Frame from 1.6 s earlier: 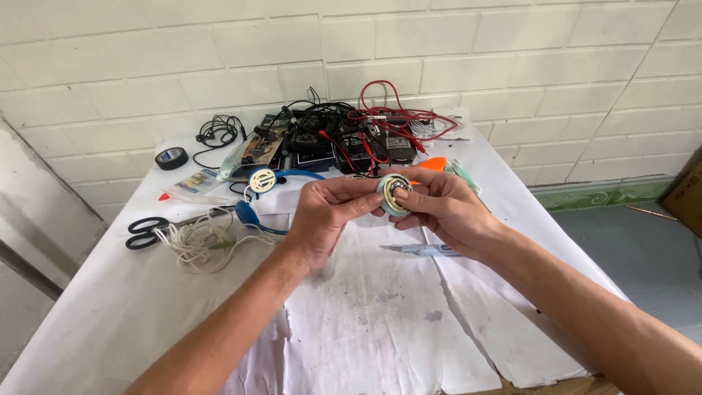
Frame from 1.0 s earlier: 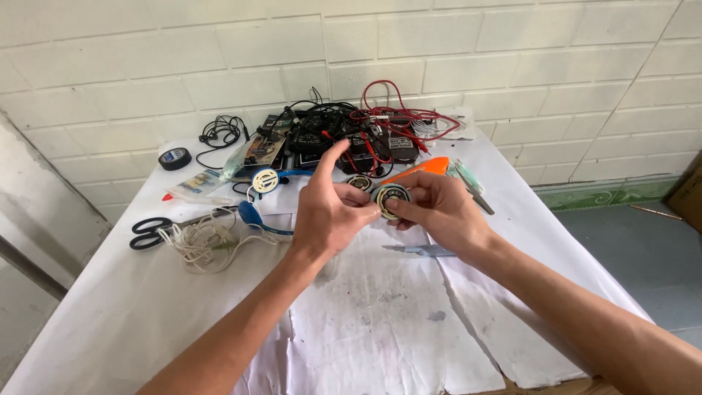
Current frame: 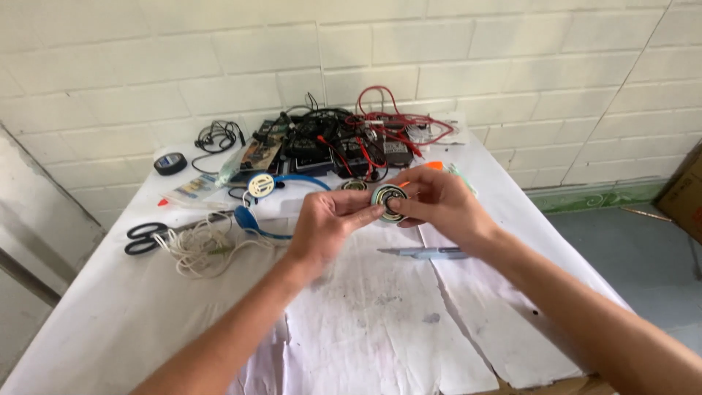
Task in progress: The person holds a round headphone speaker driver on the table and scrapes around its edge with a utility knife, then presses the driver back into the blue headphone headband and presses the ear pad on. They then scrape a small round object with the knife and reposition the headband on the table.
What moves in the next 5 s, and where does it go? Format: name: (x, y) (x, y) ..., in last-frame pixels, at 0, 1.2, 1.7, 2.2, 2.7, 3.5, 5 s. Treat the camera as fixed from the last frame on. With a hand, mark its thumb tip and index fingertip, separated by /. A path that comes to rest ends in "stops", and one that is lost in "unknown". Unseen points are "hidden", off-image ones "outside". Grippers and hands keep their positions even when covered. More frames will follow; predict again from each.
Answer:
left hand: (392, 211)/(385, 191) (369, 198)/(365, 177) (388, 200)/(385, 193) (363, 200)/(336, 129) (367, 195)/(368, 136) (381, 203)/(377, 200) (370, 201)/(368, 195)
right hand: (390, 204)/(389, 185) (393, 192)/(395, 184) (402, 191)/(388, 193) (392, 193)/(391, 181) (395, 185)/(398, 180) (397, 185)/(387, 193) (392, 192)/(392, 185)

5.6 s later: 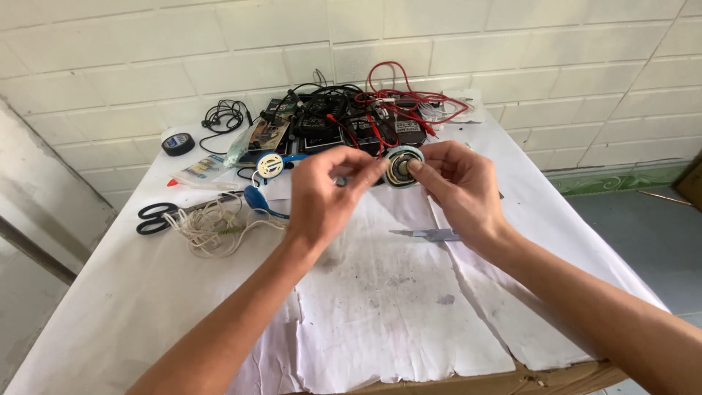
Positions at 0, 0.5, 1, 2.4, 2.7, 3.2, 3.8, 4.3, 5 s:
round speaker driver with pale blue back: (403, 166) (403, 171) (405, 172) (403, 163) (406, 159) (397, 182) (393, 198) (389, 203) (383, 192)
left hand: (388, 163)/(378, 165) (388, 176)/(382, 176) (387, 178)/(388, 176) (386, 172)/(384, 177) (388, 177)/(375, 131) (394, 199)/(399, 138) (407, 226)/(399, 167) (391, 217)/(400, 181) (390, 210)/(386, 163)
right hand: (412, 163)/(413, 158) (412, 168)/(418, 161) (413, 165)/(411, 166) (414, 168)/(419, 166) (416, 161)/(419, 160) (405, 181)/(402, 178) (399, 197)/(401, 182) (393, 202)/(392, 181) (391, 221)/(390, 173)

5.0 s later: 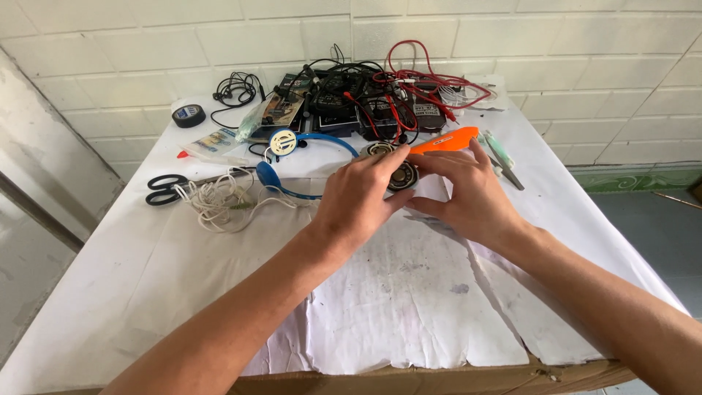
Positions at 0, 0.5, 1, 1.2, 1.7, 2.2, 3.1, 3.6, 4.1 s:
round speaker driver with pale blue back: (401, 176) (413, 169) (411, 172) (411, 171) (409, 150) (409, 149) (417, 166) (396, 211) (397, 210)
slim light blue utility knife: (438, 223) (438, 223) (438, 223) (438, 223) (438, 223) (438, 223) (438, 223) (438, 223) (492, 188)
left hand: (407, 194)/(407, 145) (412, 164)/(402, 135) (404, 164)/(403, 152) (402, 171)/(401, 148) (408, 161)/(398, 126) (412, 158)/(398, 122) (413, 170)/(415, 140) (400, 191)/(400, 185) (406, 239)/(401, 198)
right hand: (407, 205)/(410, 157) (405, 192)/(418, 152) (407, 191)/(414, 146) (411, 190)/(416, 144) (430, 174)/(431, 137) (428, 165)/(428, 135) (430, 171)/(431, 148) (472, 176)/(459, 147) (484, 206)/(477, 194)

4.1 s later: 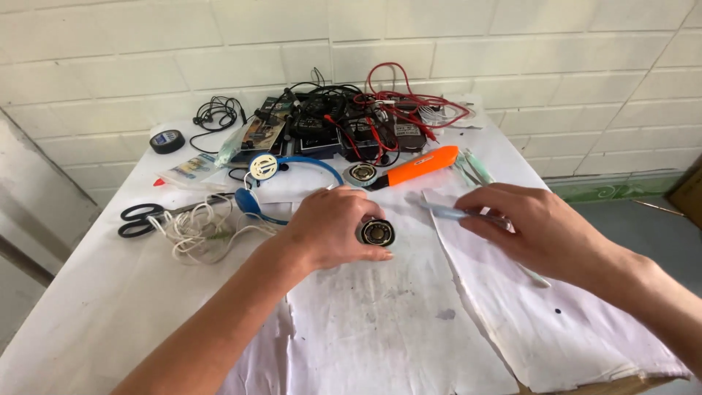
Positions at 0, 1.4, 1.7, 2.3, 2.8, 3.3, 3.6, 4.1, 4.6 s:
round speaker driver with pale blue back: (377, 233) (392, 222) (383, 242) (393, 256) (404, 251) (406, 254) stops
slim light blue utility knife: (463, 216) (455, 251) (488, 207) (456, 200) stops
cotton swab: (529, 273) (529, 273) (529, 273) (473, 248) (431, 229) (419, 239) (424, 235) (425, 244) (436, 227)
left hand: (388, 262)/(382, 220) (386, 239)/(417, 182) (385, 260)/(414, 215) (408, 280)/(393, 243) (415, 275)/(397, 229) (415, 279)/(408, 243) (417, 285)/(409, 246) stops
right hand: (463, 227)/(456, 214) (444, 252)/(437, 241) (490, 215)/(483, 204) (523, 252)/(538, 265) (432, 234)/(429, 225) (422, 241)/(417, 234) (422, 241)/(421, 234) (424, 253)/(422, 246) (433, 236)/(430, 229)

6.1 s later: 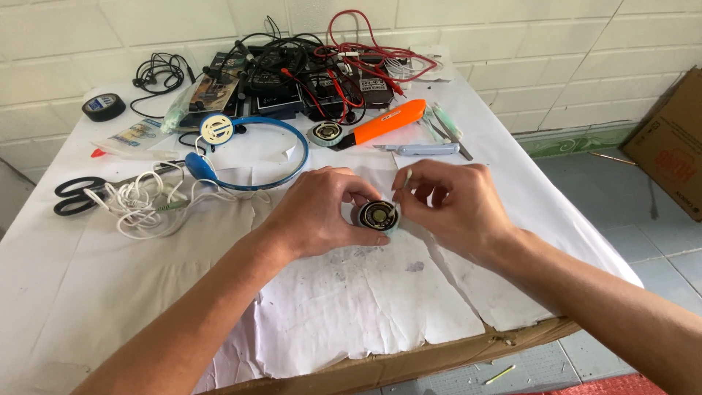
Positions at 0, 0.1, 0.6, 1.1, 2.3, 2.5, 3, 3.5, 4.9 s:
round speaker driver with pale blue back: (378, 216) (380, 216) (381, 215) (378, 210) (372, 217) (372, 218) (365, 227) (365, 232) (374, 237)
cotton swab: (403, 190) (403, 181) (398, 176) (390, 194) (401, 204) (403, 204) (391, 237) (397, 218) (402, 218)
left hand: (386, 243)/(378, 205) (388, 243)/(379, 205) (386, 241)/(381, 200) (394, 229)/(379, 158) (387, 253)/(377, 190) (367, 247)/(375, 199) (378, 251)/(350, 215) (365, 267)/(377, 216) (382, 265)/(368, 223)
right hand: (401, 196)/(399, 191) (401, 192)/(396, 186) (397, 192)/(388, 185) (390, 201)/(380, 193) (408, 210)/(400, 206) (406, 213)/(399, 207) (392, 237)/(382, 240) (399, 222)/(392, 218) (403, 223)/(397, 218)

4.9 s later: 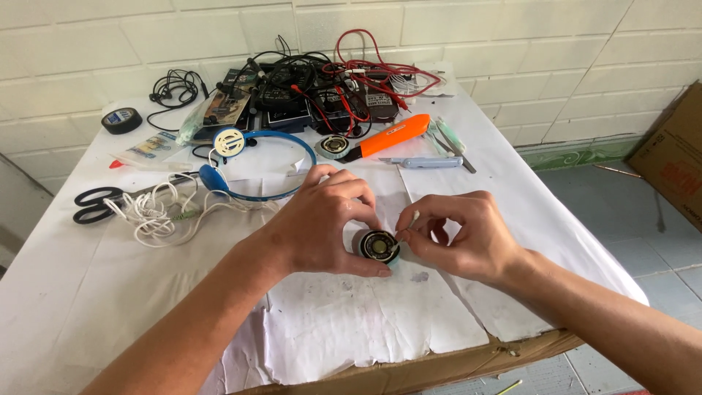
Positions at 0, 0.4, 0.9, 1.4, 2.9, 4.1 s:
round speaker driver with pale blue back: (380, 247) (377, 247) (378, 247) (379, 247) (376, 215) (358, 233)
slim light blue utility knife: (426, 162) (426, 162) (426, 162) (426, 162) (426, 162) (393, 236)
cotton swab: (407, 228) (389, 226) (396, 220) (397, 221) hidden hidden
left hand: (387, 274)/(374, 233) (384, 274)/(373, 235) (386, 275)/(377, 232) (385, 276)/(378, 232) (370, 242)/(393, 192) (349, 261)/(363, 222)
right hand: (408, 233)/(402, 228) (395, 234)/(385, 229) (400, 227)/(392, 222) (399, 229)/(391, 228) (417, 197)/(422, 156) (399, 247)/(386, 233)

